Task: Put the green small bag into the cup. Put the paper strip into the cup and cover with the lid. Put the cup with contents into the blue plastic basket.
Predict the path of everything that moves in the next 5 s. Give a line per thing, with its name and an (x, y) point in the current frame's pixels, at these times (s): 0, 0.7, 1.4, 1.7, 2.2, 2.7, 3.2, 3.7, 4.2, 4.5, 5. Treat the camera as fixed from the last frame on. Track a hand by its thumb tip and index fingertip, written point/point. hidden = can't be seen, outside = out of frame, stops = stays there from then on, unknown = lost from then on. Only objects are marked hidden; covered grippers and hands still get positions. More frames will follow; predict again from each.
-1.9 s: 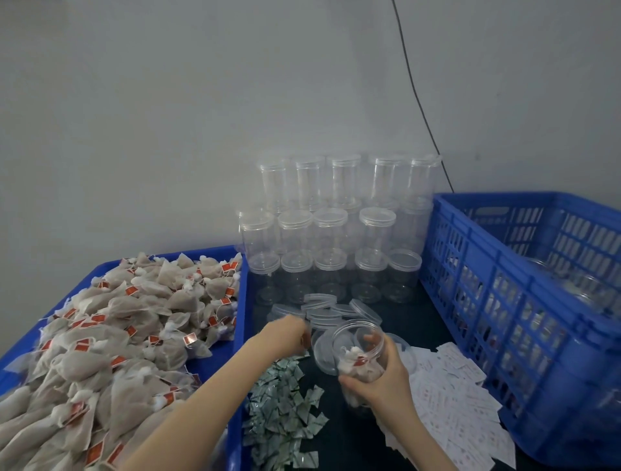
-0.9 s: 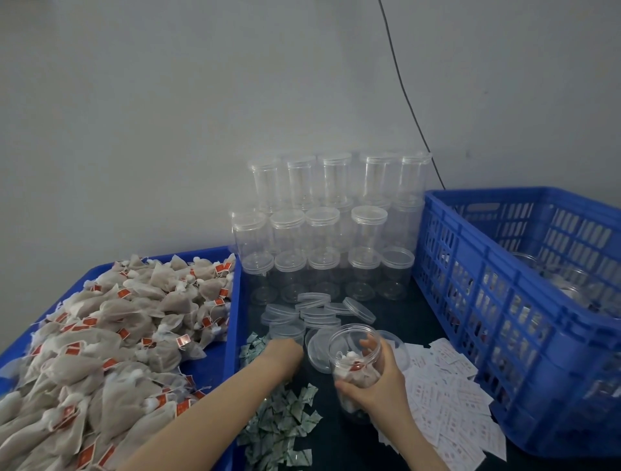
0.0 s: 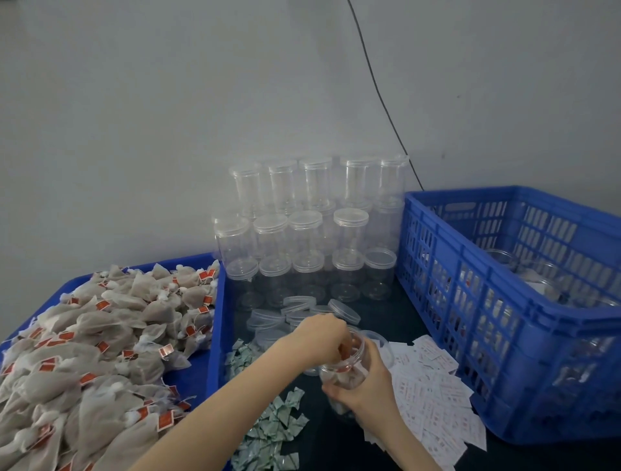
clear plastic cup: (343, 370) (423, 339) (411, 347) (409, 349) (400, 340) (411, 330) (398, 307) (418, 293) (513, 204) (496, 253) (488, 253)
small green sachet: (344, 350) (419, 331) (408, 340) (408, 342) hidden hidden hidden hidden hidden hidden hidden
white paper slip: hidden hidden (359, 382) (354, 374) (397, 324) (405, 323) (393, 296) hidden hidden hidden hidden
left hand: (339, 350)/(342, 351) (387, 331)/(386, 331) (348, 402)/(348, 386) (350, 366)/(353, 360) (387, 320)/(390, 308) (380, 302)/(398, 319) (410, 308)/(385, 257) (426, 295)/(387, 239) (425, 287)/(436, 281) (425, 292)/(437, 287) (423, 297)/(435, 294)
right hand: (321, 393)/(343, 339) (394, 354)/(429, 311) (385, 371)/(414, 324) (387, 375)/(413, 326) (375, 364)/(399, 314) (384, 353)/(408, 309) (382, 326)/(397, 286) (394, 274)/(403, 238) (502, 170)/(531, 155) (475, 253)/(495, 235) (467, 257)/(482, 228)

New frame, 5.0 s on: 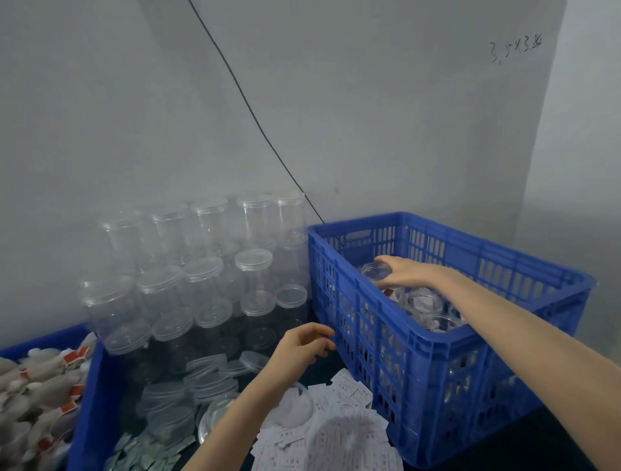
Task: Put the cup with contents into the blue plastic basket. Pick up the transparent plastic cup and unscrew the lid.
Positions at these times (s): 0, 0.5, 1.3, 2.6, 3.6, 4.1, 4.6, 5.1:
clear plastic cup: (256, 283) (256, 283) (254, 283) (206, 389) (209, 401) (216, 407) (215, 429) (212, 421)
clear plastic lid: (254, 258) (254, 258) (253, 258) (206, 345) (209, 352) (214, 359) (212, 378) (206, 384)
left hand: (325, 340)/(335, 334) (304, 344)/(314, 337) (224, 364)/(233, 357) (224, 346)/(218, 316) (227, 363)/(215, 324) (208, 377)/(192, 326) (210, 403)/(189, 337) (238, 397)/(208, 348)
right hand: (361, 288)/(373, 257) (345, 239)/(359, 217) (238, 277)/(281, 260) (202, 391)/(192, 362) (187, 411)/(205, 358) (204, 426)/(207, 365) (201, 444)/(211, 380) (184, 452)/(220, 376)

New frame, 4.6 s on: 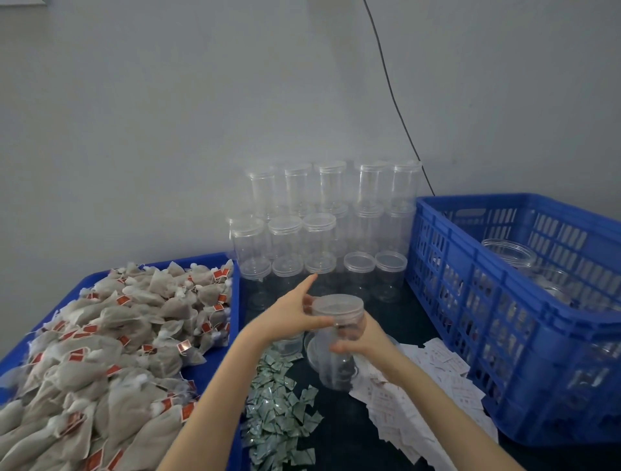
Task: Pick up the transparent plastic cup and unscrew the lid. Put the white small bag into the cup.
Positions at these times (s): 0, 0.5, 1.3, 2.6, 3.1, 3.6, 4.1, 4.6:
clear plastic cup: (337, 345) (333, 339) (334, 341) (344, 341) (354, 338) (339, 346) (300, 348) (268, 365)
clear plastic lid: (338, 306) (332, 309) (329, 313) (341, 314) (302, 290) (286, 307) hidden hidden
left hand: (337, 323)/(318, 271) (359, 325)/(330, 284) (352, 343)/(333, 283) (359, 331)/(341, 295) (321, 299)/(294, 280) (293, 305)/(287, 297) (239, 284)/(243, 287) (174, 345)/(174, 331)
right hand: (326, 353)/(332, 310) (313, 354)/(337, 309) (311, 349)/(339, 300) (321, 355)/(352, 307) (332, 353)/(367, 311) (318, 361)/(346, 315) (279, 363)/(307, 314) (245, 388)/(272, 331)

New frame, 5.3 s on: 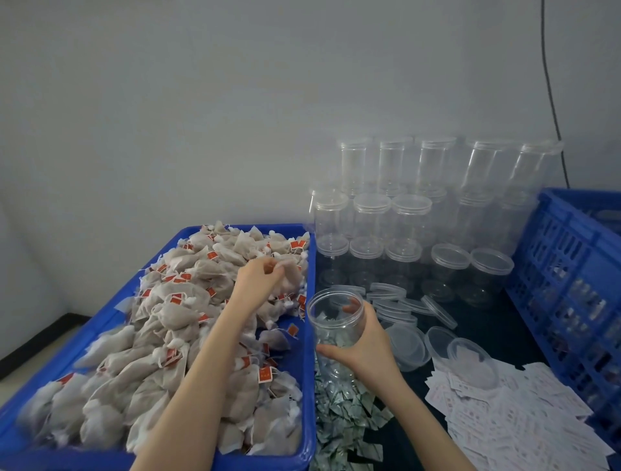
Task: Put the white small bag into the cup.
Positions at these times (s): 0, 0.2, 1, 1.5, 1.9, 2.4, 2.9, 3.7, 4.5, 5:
white tea bag: (286, 273) (300, 247) (335, 353) (334, 354) (334, 353) (334, 351) hidden hidden hidden hidden
white tea bag: hidden hidden hidden hidden (288, 307) (311, 263) (344, 301) (336, 344) hidden hidden
white tea bag: (275, 339) (275, 339) (275, 339) (275, 339) (275, 339) (275, 339) (275, 339) (286, 330) (333, 332) (332, 334)
left hand: (282, 264)/(286, 267) (289, 241)/(295, 243) (307, 286)/(321, 281) (283, 350)/(283, 329) (282, 311)/(295, 279) (300, 255)/(310, 244) (337, 288)/(347, 283) (295, 317)/(297, 310) (298, 290)/(312, 288) (285, 385)/(281, 372)

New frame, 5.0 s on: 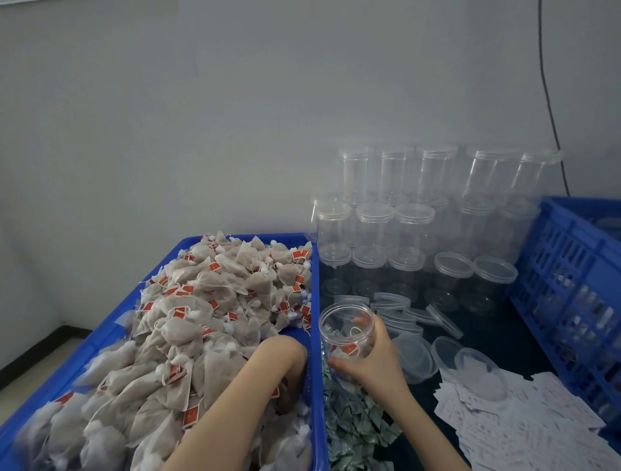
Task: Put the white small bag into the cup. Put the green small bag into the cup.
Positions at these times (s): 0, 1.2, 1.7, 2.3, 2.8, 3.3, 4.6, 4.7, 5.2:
clear plastic cup: (346, 343) (347, 347) (349, 344) (355, 345) (369, 347) (383, 350) (429, 359) (428, 359) (424, 365)
white tea bag: (288, 400) (338, 341) (346, 342) (354, 342) hidden hidden hidden hidden hidden
white tea bag: hidden hidden hidden (223, 270) (355, 298) (383, 346) (427, 357) (426, 357) (422, 362)
left hand: (291, 401)/(287, 387) (343, 326)/(347, 327) (229, 286)/(228, 270) (230, 284)/(231, 281) (343, 296)/(356, 287) (387, 323)/(399, 327) (348, 392)/(346, 383) (347, 386)/(345, 380) (340, 361)/(343, 363)
right hand: (324, 366)/(350, 315) (323, 365)/(348, 313) (326, 367)/(354, 317) (332, 368)/(363, 314) (347, 366)/(374, 316) (357, 370)/(384, 319) (406, 376)/(436, 326) (406, 378)/(436, 326) (402, 385)/(430, 332)

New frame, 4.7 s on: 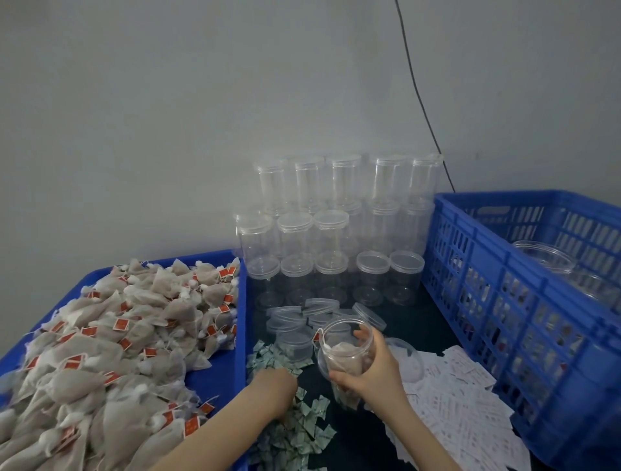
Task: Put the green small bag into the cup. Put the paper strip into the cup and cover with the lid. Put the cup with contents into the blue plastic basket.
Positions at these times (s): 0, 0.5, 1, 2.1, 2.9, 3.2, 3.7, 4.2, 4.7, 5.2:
clear plastic cup: (346, 358) (342, 365) (337, 368) (369, 371) (444, 342) (445, 343) (434, 347) (428, 351) (425, 332) (414, 324)
white tea bag: (344, 356) (340, 362) (335, 366) hidden hidden hidden hidden hidden hidden hidden
small green sachet: hidden (291, 378) hidden (366, 346) (442, 338) (443, 339) (433, 344) hidden hidden hidden
white paper slip: hidden hidden hidden hidden (414, 423) (420, 402) (416, 300) (436, 355) (424, 329) (410, 317)
left hand: (279, 401)/(278, 395) (270, 377)/(276, 378) (300, 351)/(325, 348) (368, 345)/(372, 345) (413, 418)/(403, 414) (387, 436)/(397, 423) (406, 312)/(410, 306) (432, 337)/(436, 346) (435, 345)/(407, 280) (416, 333)/(388, 274)
right hand: (326, 381)/(353, 325) (322, 389)/(347, 332) (317, 394)/(341, 335) (348, 393)/(369, 333) (416, 359)/(450, 313) (417, 359)/(453, 313) (408, 368)/(439, 321) (401, 373)/(430, 321) (405, 352)/(432, 301) (396, 318)/(411, 267)

